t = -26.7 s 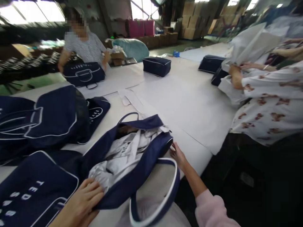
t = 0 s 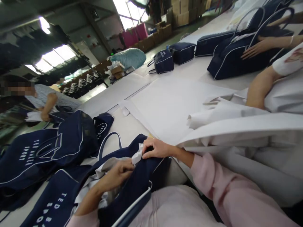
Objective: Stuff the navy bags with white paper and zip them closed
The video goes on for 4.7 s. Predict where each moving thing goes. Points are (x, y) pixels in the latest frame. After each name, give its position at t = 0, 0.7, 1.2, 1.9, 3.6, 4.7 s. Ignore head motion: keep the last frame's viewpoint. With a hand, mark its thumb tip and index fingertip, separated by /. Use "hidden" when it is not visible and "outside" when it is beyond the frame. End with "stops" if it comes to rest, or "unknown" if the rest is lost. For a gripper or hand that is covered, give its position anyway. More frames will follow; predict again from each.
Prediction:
navy duffel bag with white trim: (123, 186) (129, 178) (122, 139) (133, 164) (102, 204) (134, 172)
crumpled white stuffing paper: (111, 175) (118, 169) (116, 126) (122, 149) (116, 174) (133, 160)
left hand: (133, 166)/(135, 168) (114, 148)/(116, 138) (110, 152)/(109, 147) (116, 172)/(115, 175) (84, 186)/(83, 188) (107, 176)/(105, 174)
right hand: (143, 159)/(143, 155) (138, 174)/(137, 173) (106, 104)/(109, 107) (112, 166)/(112, 165) (118, 205)/(123, 204) (120, 184)/(115, 174)

